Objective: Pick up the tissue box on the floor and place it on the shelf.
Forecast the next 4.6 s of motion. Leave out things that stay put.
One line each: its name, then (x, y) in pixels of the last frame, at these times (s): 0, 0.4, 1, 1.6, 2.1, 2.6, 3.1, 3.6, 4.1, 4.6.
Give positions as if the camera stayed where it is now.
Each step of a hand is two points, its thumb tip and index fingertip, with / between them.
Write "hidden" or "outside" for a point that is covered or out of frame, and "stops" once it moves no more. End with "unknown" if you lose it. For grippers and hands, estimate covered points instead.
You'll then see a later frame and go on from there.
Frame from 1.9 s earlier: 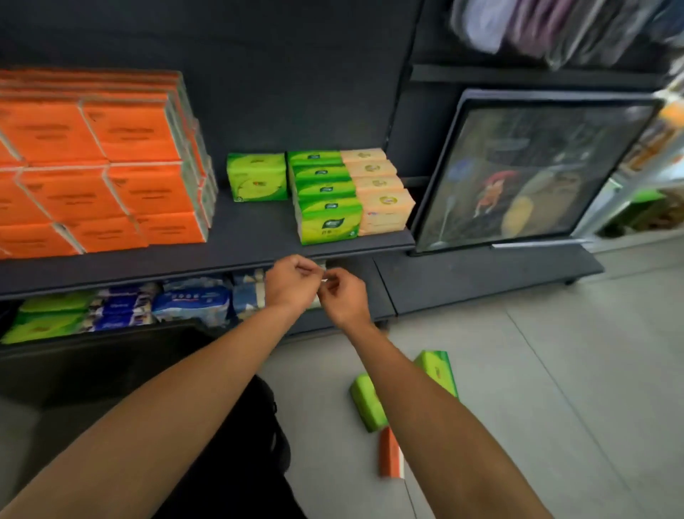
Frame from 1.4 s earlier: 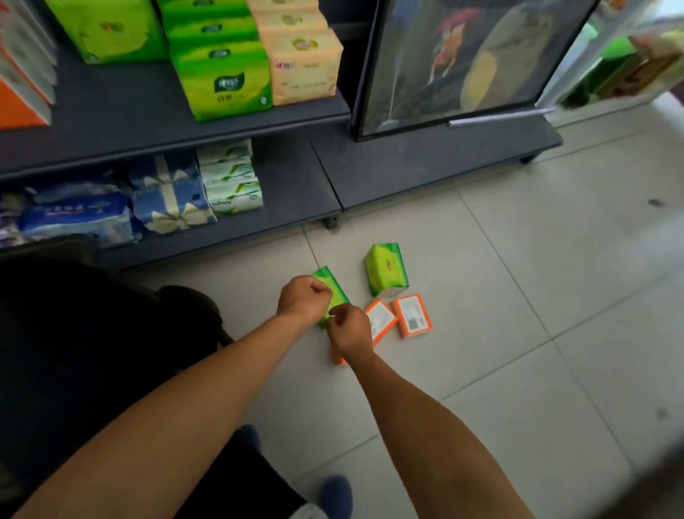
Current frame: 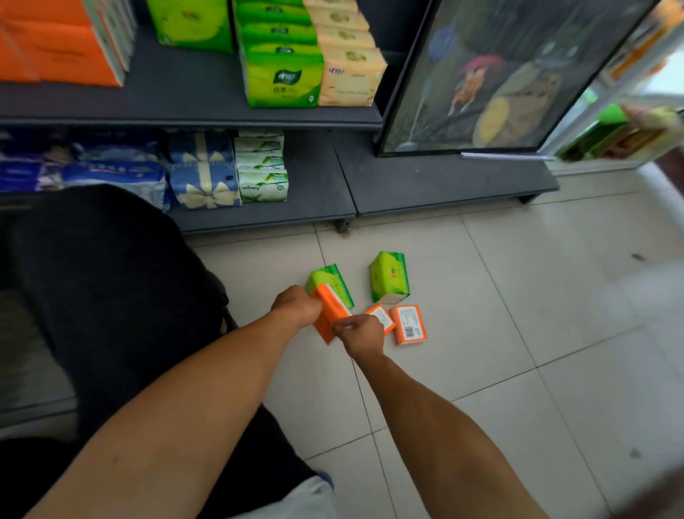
orange tissue pack: (331, 311) (307, 234) (188, 100) outside outside outside outside outside stops
left hand: (313, 303)/(308, 307) (299, 250)/(271, 238) (193, 125)/(183, 123) outside outside outside outside outside outside (276, 126)/(278, 123)
right hand: (334, 330)/(334, 327) (319, 256)/(326, 255) (213, 116)/(240, 92) outside outside outside outside outside outside (277, 160)/(281, 163)

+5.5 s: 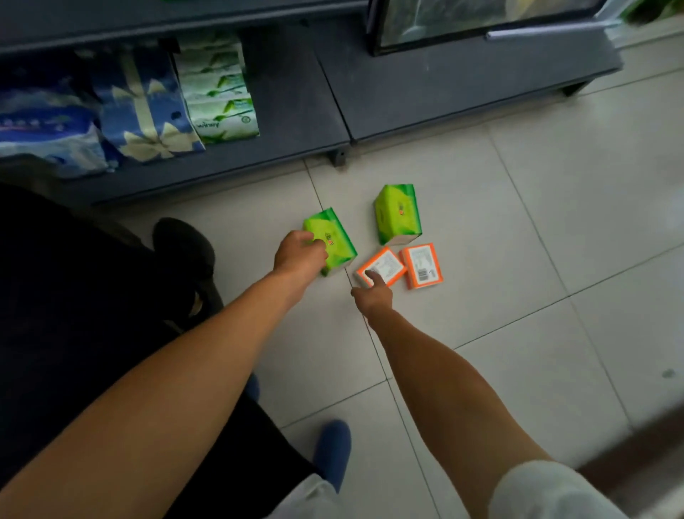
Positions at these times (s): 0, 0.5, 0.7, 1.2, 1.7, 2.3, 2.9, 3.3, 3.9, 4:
orange tissue pack: (382, 268) (381, 267) (380, 267) (370, 263) (316, 217) (211, 160) outside outside hidden hidden
left hand: (321, 241)/(317, 235) (309, 245)/(316, 248) (315, 242)/(320, 249) (325, 257)/(330, 269) (314, 236)/(311, 227) (201, 163)/(201, 172) outside outside outside outside
right hand: (350, 292)/(361, 276) (358, 275)/(361, 273) (357, 269)/(363, 271) (356, 283)/(357, 271) (321, 259)/(317, 248) (246, 231)/(236, 205) outside outside unknown

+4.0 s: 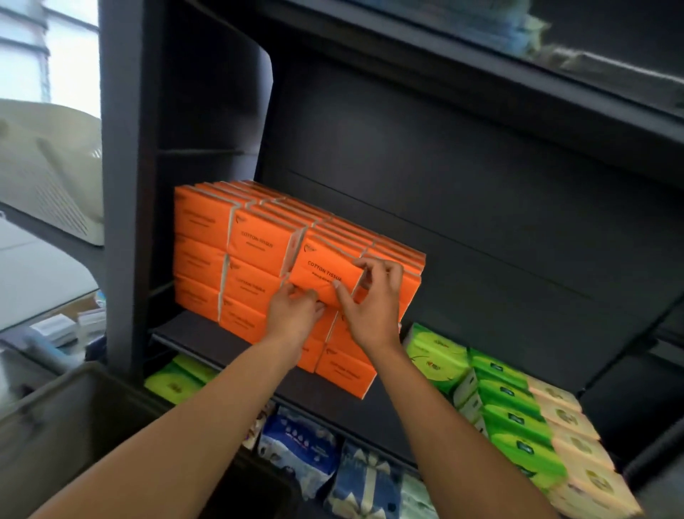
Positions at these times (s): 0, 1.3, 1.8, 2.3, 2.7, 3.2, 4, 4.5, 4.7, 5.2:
left hand: (315, 292)/(316, 278) (333, 311)/(327, 291) (434, 396)/(441, 392) outside outside outside outside outside outside outside
right hand: (338, 283)/(356, 262) (349, 307)/(365, 284) (445, 388)/(447, 382) outside outside outside outside outside outside outside

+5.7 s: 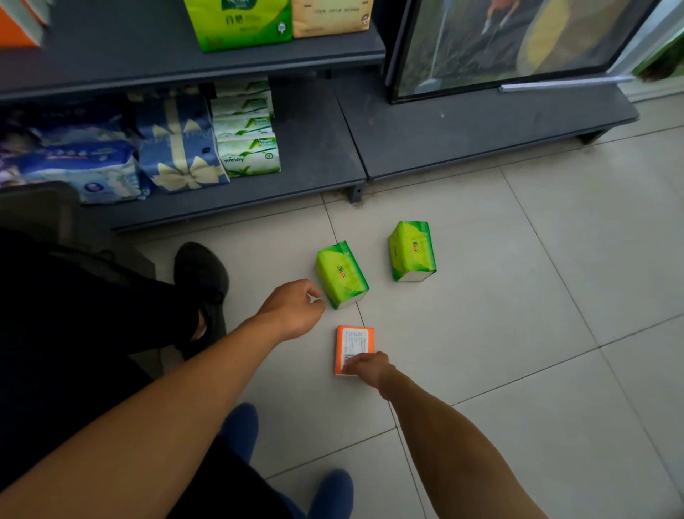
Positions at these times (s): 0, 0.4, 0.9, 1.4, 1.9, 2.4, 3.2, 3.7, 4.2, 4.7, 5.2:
orange tissue pack: (355, 350) (348, 349) (330, 321) (278, 256) (168, 111) outside outside outside outside outside outside
left hand: (320, 299)/(320, 292) (321, 300)/(318, 292) (308, 331)/(310, 299) (282, 269)/(273, 244) (179, 136)/(180, 136) outside outside outside outside outside outside
right hand: (337, 362)/(358, 360) (328, 361)/(358, 360) (328, 330)/(327, 325) (293, 245)/(291, 237) (228, 129)/(261, 100) outside outside outside outside outside outside

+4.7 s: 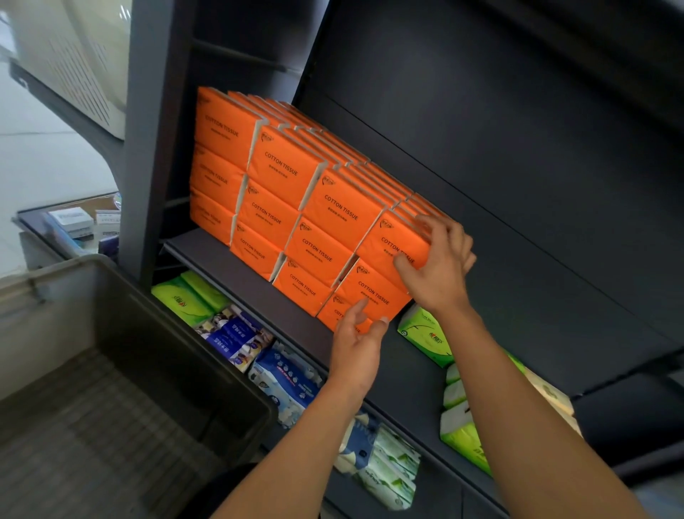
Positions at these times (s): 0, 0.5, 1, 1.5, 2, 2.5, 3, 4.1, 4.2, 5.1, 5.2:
orange tissue pack: (226, 127) (226, 127) (213, 129) (199, 172) (194, 180) (195, 184) (196, 198) (221, 240) (223, 239) (234, 252) (236, 254)
orange tissue pack: (217, 178) (217, 178) (195, 180) (221, 205) (220, 209) (219, 209) (181, 177) (215, 193) (218, 194) (221, 205) (221, 207)
left hand: (387, 316)/(371, 295) (302, 271)/(272, 254) (215, 151)/(188, 158) (196, 183)/(170, 188) (187, 190)/(176, 202) (196, 192)/(188, 201) (195, 199)/(194, 212) (236, 209)/(209, 176) (234, 208)/(198, 160) (242, 220)/(207, 163) (245, 224)/(208, 166)
right hand: (398, 254)/(417, 218) (404, 267)/(405, 213) (384, 269)/(387, 212) (375, 263)/(388, 212) (372, 262)/(385, 214) (341, 267)/(350, 221) (265, 268)/(259, 222) (218, 254)/(234, 247) (221, 255)/(236, 250) (232, 260)/(248, 259) (234, 262)/(250, 261)

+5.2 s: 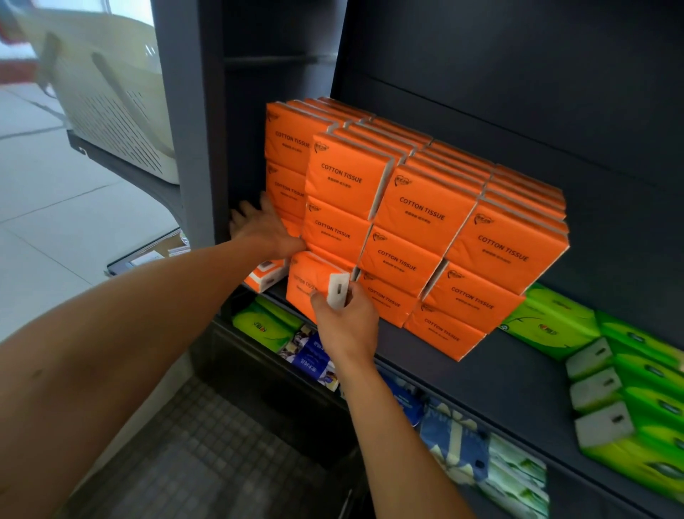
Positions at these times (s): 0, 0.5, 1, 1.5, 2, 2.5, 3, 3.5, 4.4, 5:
orange tissue pack: (316, 287) (317, 292) (322, 302) (310, 294) (318, 320) (309, 324) (308, 325) (309, 326) (308, 326) (308, 331)
orange tissue pack: (284, 230) (278, 241) (279, 226) (285, 238) (311, 289) (312, 296) (312, 296) stops
orange tissue pack: (265, 274) (265, 274) (265, 274) (265, 274) (265, 274) (277, 260) (278, 251) (282, 235) (286, 244) (261, 257)
left hand: (312, 244)/(263, 190) (311, 252)/(269, 220) (308, 236)/(261, 192) (306, 254)/(279, 199) (329, 300)/(311, 262) (283, 281)/(270, 232) (282, 282)/(261, 237) (299, 247)/(253, 220) (304, 210)/(275, 236) (252, 242)/(239, 258)
right hand: (313, 291)/(328, 286) (316, 294)/(331, 290) (337, 286)/(359, 266) (327, 289)/(349, 277) (316, 269)/(324, 281) (326, 281)/(339, 287) (329, 279)/(346, 284) (328, 280)/(347, 287) (324, 281)/(346, 281) (325, 285)/(347, 285)

